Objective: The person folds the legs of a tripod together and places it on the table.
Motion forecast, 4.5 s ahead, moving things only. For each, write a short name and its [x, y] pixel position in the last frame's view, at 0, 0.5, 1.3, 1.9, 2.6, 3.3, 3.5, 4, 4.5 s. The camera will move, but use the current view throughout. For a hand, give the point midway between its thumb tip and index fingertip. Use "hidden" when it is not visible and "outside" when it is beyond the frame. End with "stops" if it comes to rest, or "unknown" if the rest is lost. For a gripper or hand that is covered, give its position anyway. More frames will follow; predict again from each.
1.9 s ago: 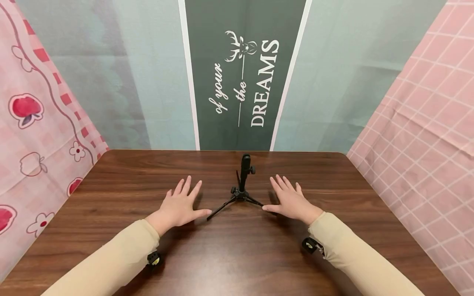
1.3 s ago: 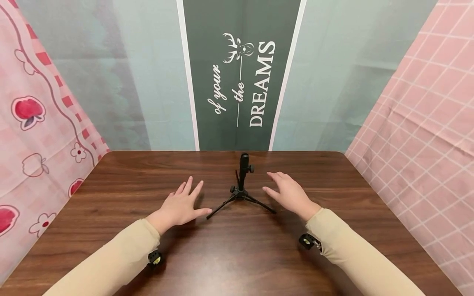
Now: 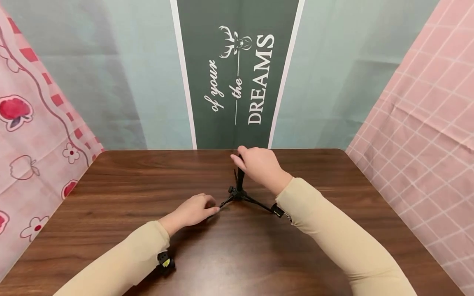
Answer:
left hand: [221, 207] [227, 209] [229, 208] [230, 211] [229, 211] [229, 211] [231, 210] [228, 208] [227, 208]

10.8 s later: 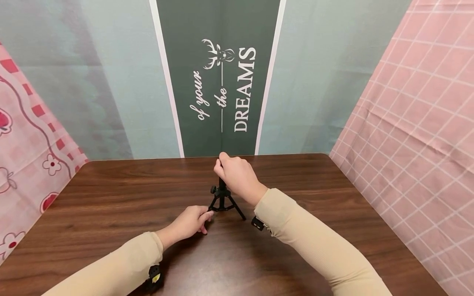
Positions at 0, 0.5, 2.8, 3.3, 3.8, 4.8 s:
left hand: [215, 221] [217, 219] [220, 208] [223, 210] [220, 213] [210, 223]
right hand: [226, 165] [226, 166] [237, 196] [236, 217] [234, 207] [234, 176]

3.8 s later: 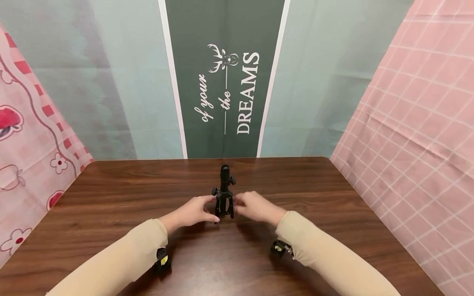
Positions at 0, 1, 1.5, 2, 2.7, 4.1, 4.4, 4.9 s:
left hand: [223, 211] [214, 222] [215, 211] [207, 205] [202, 197] [201, 189] stops
right hand: [238, 205] [238, 175] [249, 167] [254, 172] [259, 177] [256, 187] stops

